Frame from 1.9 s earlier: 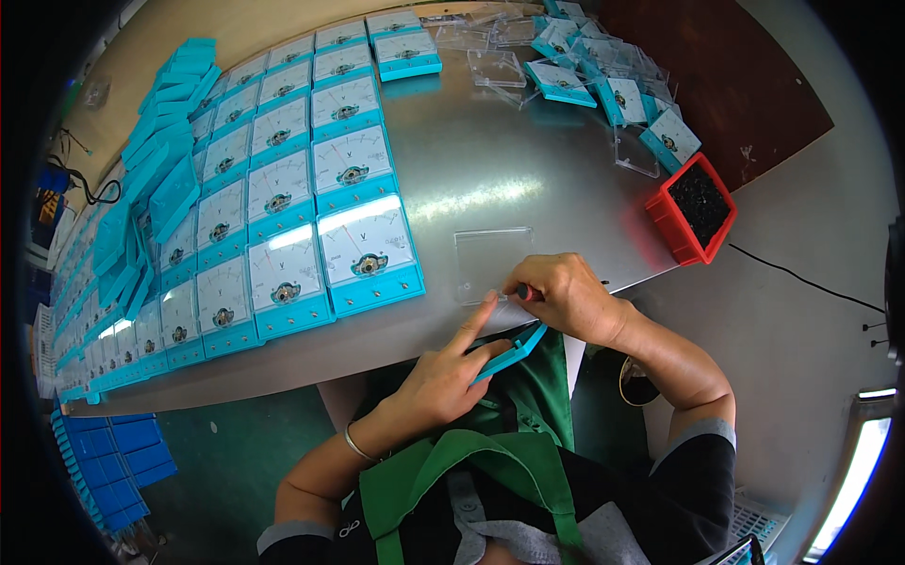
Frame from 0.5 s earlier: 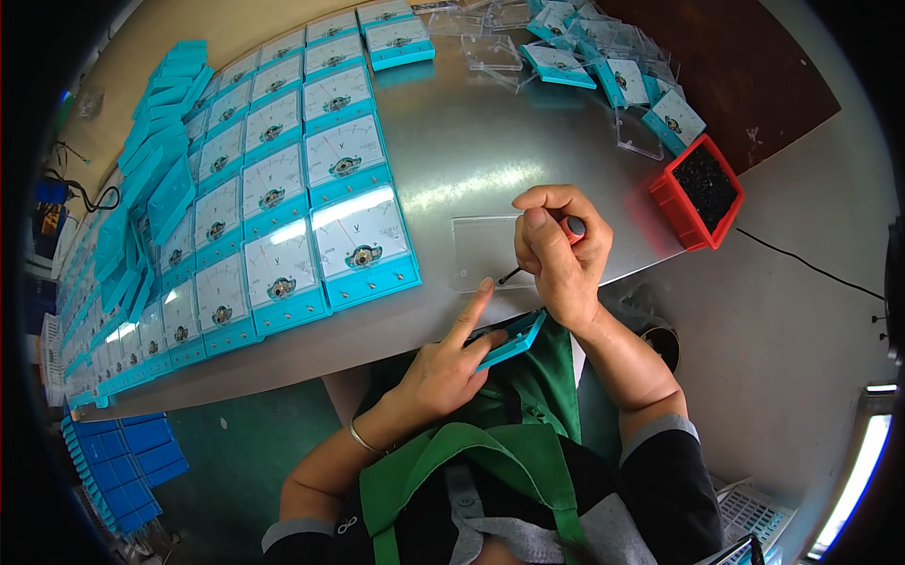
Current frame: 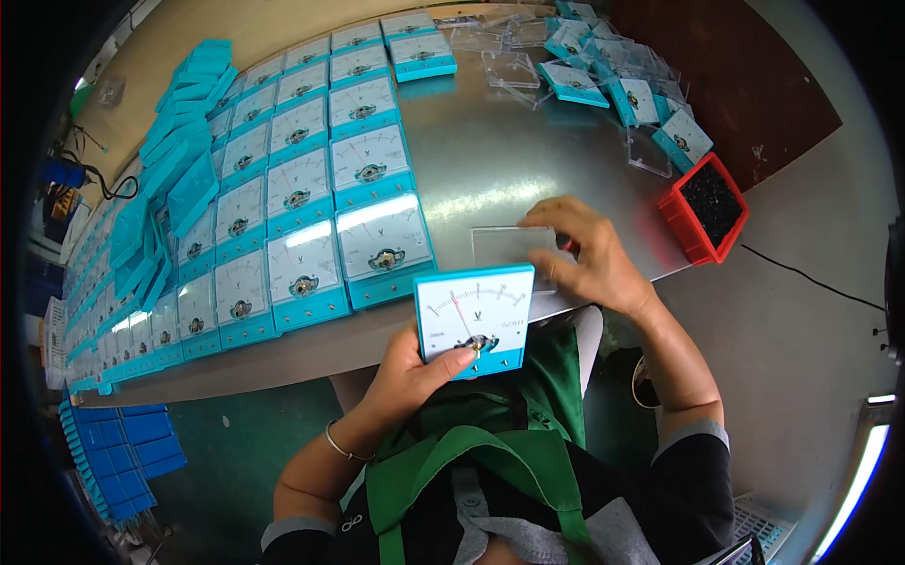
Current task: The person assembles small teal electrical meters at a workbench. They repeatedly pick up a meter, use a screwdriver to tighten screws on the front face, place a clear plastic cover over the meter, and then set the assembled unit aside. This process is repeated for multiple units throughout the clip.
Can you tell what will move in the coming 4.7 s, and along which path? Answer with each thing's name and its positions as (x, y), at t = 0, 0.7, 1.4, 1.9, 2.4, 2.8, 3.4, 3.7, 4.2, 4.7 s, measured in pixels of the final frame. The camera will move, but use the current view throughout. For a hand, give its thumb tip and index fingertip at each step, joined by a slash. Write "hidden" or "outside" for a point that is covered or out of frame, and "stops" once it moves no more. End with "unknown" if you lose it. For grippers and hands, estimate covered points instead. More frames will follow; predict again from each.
red-handled screwdriver: (568, 244) (565, 299) (617, 307) (594, 324) (567, 341) (544, 356) (566, 285) (574, 256) (583, 217) (572, 253)
teal voltmeter with white dial: (475, 322) (497, 311) (505, 318) (512, 341) (517, 348) (429, 343) (204, 373) (223, 383) (402, 354) (443, 334)
clear plastic cover: (512, 257) (493, 283) (500, 302) (508, 320) (512, 324) (457, 311) (224, 367) (235, 382) (382, 341) (418, 317)
teal plastic back case: (194, 194) (194, 194) (194, 194) (194, 194) (194, 194) (194, 194) (184, 197) (211, 192) (525, 233) (499, 300)
left hand: (473, 357)/(472, 324) (423, 282)/(481, 284) (493, 338)/(498, 308) (494, 354)/(508, 324) (496, 360)/(513, 333) (434, 353)/(433, 298) (238, 393)/(215, 299) (271, 427)/(249, 305) (427, 390)/(404, 255) (466, 364)/(419, 245)
right hand: (540, 258)/(533, 220) (526, 343)/(515, 275) (567, 313)/(563, 271) (507, 364)/(501, 350) (505, 373)/(504, 356) (503, 356)/(489, 336) (225, 210)/(218, 199) (253, 185)/(252, 170) (551, 229)/(561, 187) (542, 309)/(496, 257)

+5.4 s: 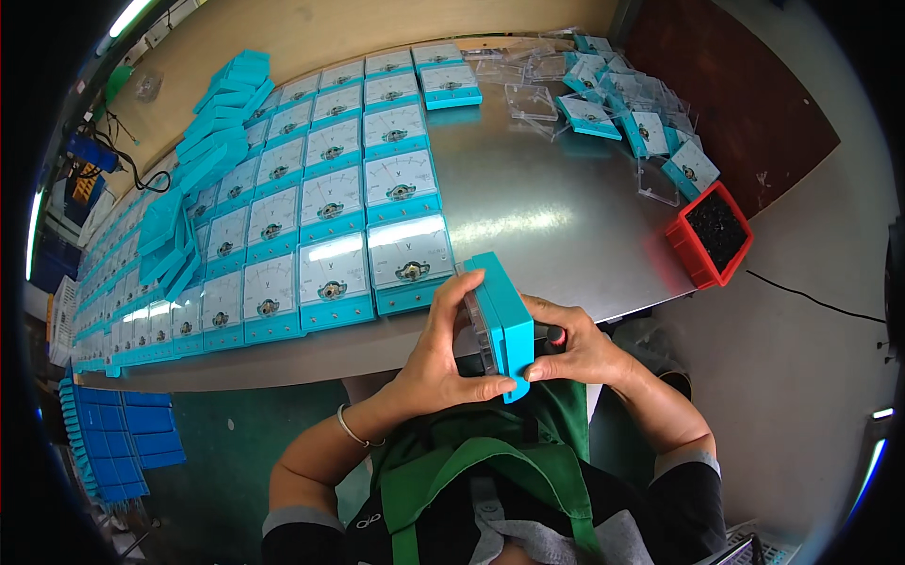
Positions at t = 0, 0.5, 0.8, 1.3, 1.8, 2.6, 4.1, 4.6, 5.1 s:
red-handled screwdriver: (556, 336) (590, 273) (609, 216) (628, 210) (652, 203) (587, 288) hidden hidden (569, 304)
teal voltmeter with white dial: (491, 332) (532, 279) (516, 225) (458, 129) stops
clear plastic cover: (477, 329) (534, 270) (517, 214) (457, 122) stops
teal plastic back case: (508, 318) (547, 241) (519, 249) (461, 145) stops
teal voltmeter with white dial: (690, 169) (690, 169) (690, 169) (683, 171) (578, 238) (529, 314) (570, 333) (560, 350) (541, 356)
left hand: (507, 385)/(474, 275) (527, 344)/(543, 273) (498, 270)/(531, 231) (445, 163)/(467, 124) (545, 247)/(546, 219) (524, 329)/(525, 309) (547, 363)/(563, 321) (539, 378)/(553, 340) (523, 378)/(536, 348)
right hand: (523, 384)/(508, 293) (556, 276)/(562, 265) (588, 214)/(598, 216) (706, 169)/(708, 162) (621, 199)/(614, 193) (606, 265)/(580, 253) (701, 226)/(702, 222) (705, 214)/(705, 208) (560, 305)/(554, 295)

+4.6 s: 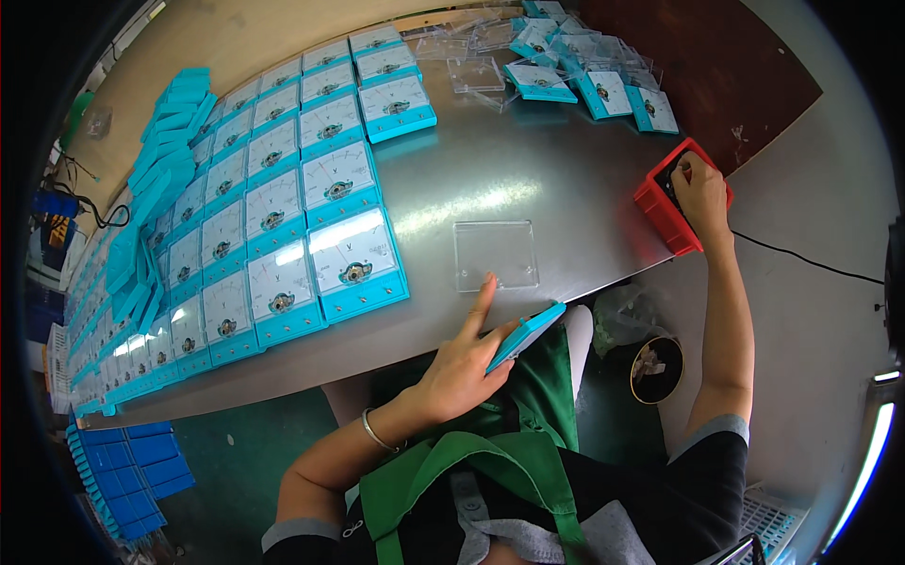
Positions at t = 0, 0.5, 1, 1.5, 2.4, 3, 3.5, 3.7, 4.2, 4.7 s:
red-handled screwdriver: hidden (530, 285) (531, 290) (516, 321) (505, 254) (542, 216) (579, 178) (505, 212) (564, 227) (536, 279)
teal voltmeter with white dial: (525, 336) (499, 346) (499, 346) (447, 399) (331, 426) (303, 430) (446, 406) (495, 412) (509, 305) (508, 358)
clear plastic cover: (495, 254) (495, 254) (495, 254) (445, 331) hidden hidden hidden hidden hidden hidden
clear plastic cover: (475, 75) (475, 75) (475, 75) (475, 75) (475, 75) (475, 75) (535, 187) (523, 258) (481, 269) (481, 269)
left hand: (506, 367)/(517, 326) (489, 369)/(499, 336) (489, 372)/(497, 339) (458, 419)/(460, 378) (217, 398)/(211, 392) (317, 446)/(309, 435) (431, 430)/(443, 402) (458, 427)/(489, 407) (496, 333)/(502, 298) (489, 383)/(511, 340)
right hand: (677, 173)/(677, 167) (520, 287)/(512, 277) (518, 294)/(516, 284) (487, 320)/(476, 312) (479, 260)/(483, 255) (485, 114)/(489, 110) (576, 195)/(578, 184) (518, 226)/(513, 220) (541, 242)/(539, 231) (516, 291)/(515, 281)

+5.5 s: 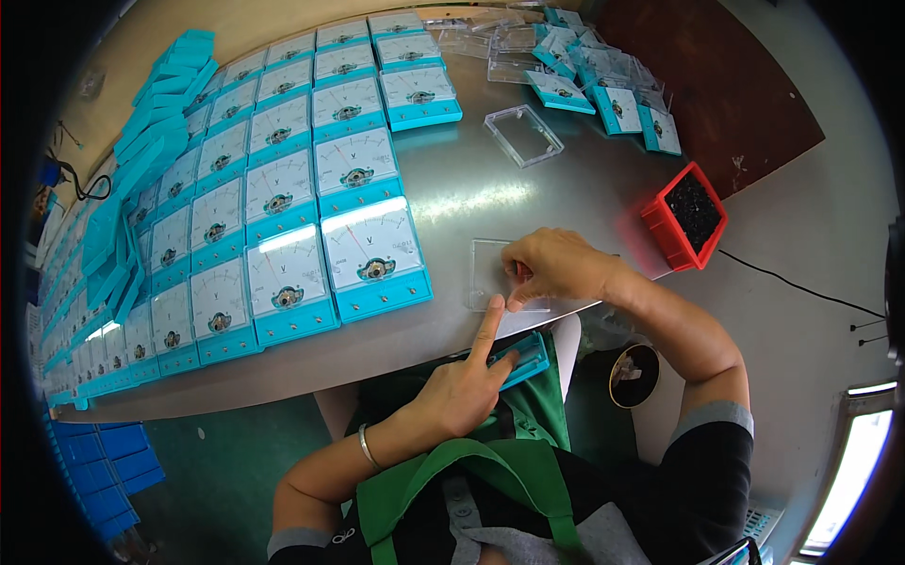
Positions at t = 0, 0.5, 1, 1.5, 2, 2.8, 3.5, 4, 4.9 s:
red-handled screwdriver: (520, 270) (572, 270) (571, 280) (570, 273) (564, 266) (541, 309) (559, 319) (532, 325) (470, 338)
teal voltmeter with white dial: (515, 362) (522, 356) (520, 355) (518, 362) (489, 367) (465, 325) (473, 346) (481, 353) (370, 330)
clear plastic cover: (506, 275) (506, 275) (506, 275) (506, 275) (506, 275) (464, 300) (473, 330) (480, 335) (373, 309)
left hand: (490, 387)/(512, 357) (495, 382)/(516, 354) (491, 382)/(514, 356) (487, 384)/(512, 358) (473, 397)/(476, 361) (393, 302)/(452, 301) (467, 378)/(468, 339) (471, 385)/(478, 351) (364, 376)/(363, 318)
right hand: (517, 302)/(524, 282) (549, 243)/(536, 226) (554, 280)/(544, 284) (552, 254)/(545, 252) (542, 245)/(530, 229) (506, 361)/(493, 288) (515, 338)/(503, 317) (483, 375)/(480, 365) (448, 345)/(431, 342)

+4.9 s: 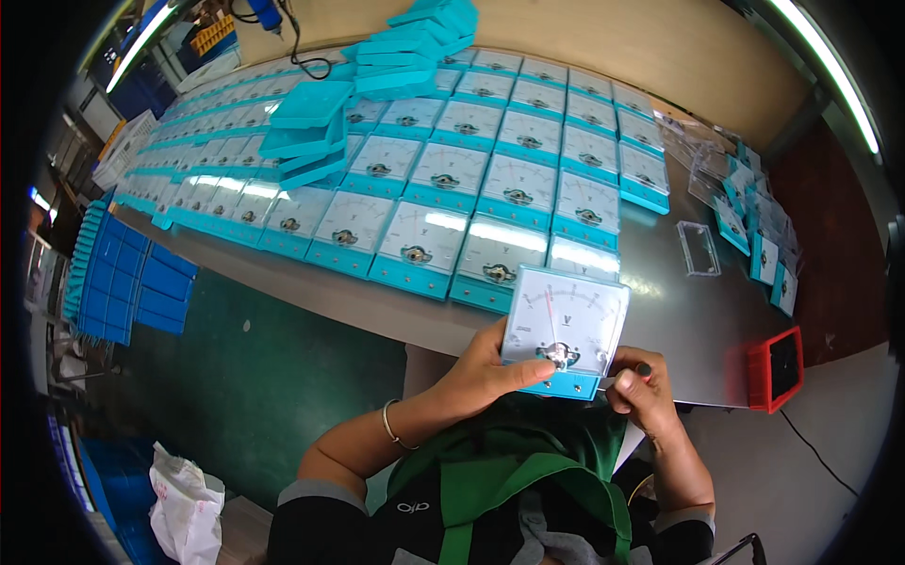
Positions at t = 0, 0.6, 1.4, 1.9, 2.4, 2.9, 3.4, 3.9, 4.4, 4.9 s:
red-handled screwdriver: (628, 376) (354, 169) (540, 185) (732, 321) hidden hidden hidden (695, 402) (712, 387) (728, 370)
teal voltmeter with white dial: (563, 335) (256, 231) (434, 208) (627, 355) (626, 348) (631, 360) (649, 353) (677, 352) (652, 304) (643, 233)
clear plastic cover: (566, 321) (224, 235) (396, 186) (605, 331) (606, 331) (614, 342) (637, 350) (664, 357) (655, 297) (643, 223)
teal plastic back case: hidden hidden (497, 158) (684, 314) (667, 330) (656, 353) (656, 351) (684, 342) (638, 331) (636, 255)
left hand: (546, 367)/(552, 323) (232, 231)/(249, 200) (396, 187)/(428, 165) (616, 371)/(628, 291) (631, 370)/(615, 279) (638, 379)/(619, 286) (635, 421)/(648, 316) (649, 381)/(665, 289) (626, 348)/(664, 319) (623, 266)/(650, 231)
right hand: (613, 374)/(594, 367) (332, 181)/(326, 145) (525, 190)/(525, 181) (718, 315)/(717, 315) (689, 355)/(664, 301) (664, 389)/(654, 320) (620, 420)/(657, 334) (660, 393)/(701, 342) (672, 291)/(671, 282) (723, 261)/(727, 245)

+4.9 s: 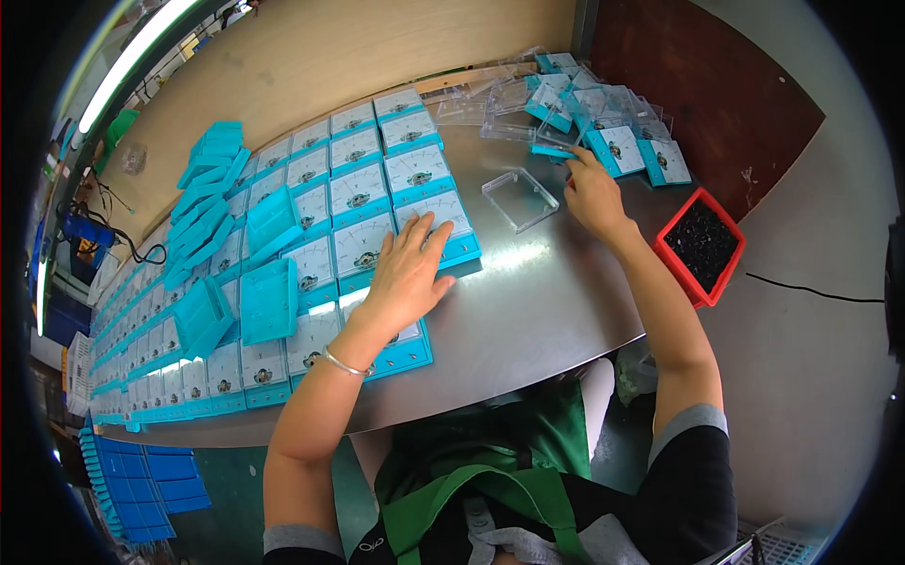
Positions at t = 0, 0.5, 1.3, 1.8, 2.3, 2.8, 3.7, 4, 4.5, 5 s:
red-handled screwdriver: (562, 343) (566, 315) (545, 347) (550, 355) (564, 329) (549, 243) hidden hidden (569, 335) (547, 354)
clear plastic cover: (519, 199) (519, 199) (519, 199) (519, 199) (519, 199) (516, 198) (523, 311) (524, 319) stops
teal voltmeter with white dial: (554, 144) (454, 325) (489, 364) (502, 372) (477, 368) (482, 367) (545, 411) (544, 401) (528, 405) (525, 407)
left hand: (446, 272)/(449, 225) (450, 334)/(466, 314) (488, 375)/(494, 354) (499, 386)/(506, 364) (480, 387)/(487, 363) (487, 399)/(484, 372) (521, 428)/(543, 390) (526, 423)/(543, 389) (514, 428)/(530, 393) (514, 428)/(532, 397)
right hand: (573, 187)/(570, 168) (556, 305)/(540, 294) (569, 331)/(555, 310) (560, 350)/(548, 330) (531, 348)/(541, 296) (542, 245)/(530, 215) (673, 239)/(676, 237) (682, 242)/(684, 236) (562, 345)/(556, 337) (543, 358)/(536, 347)

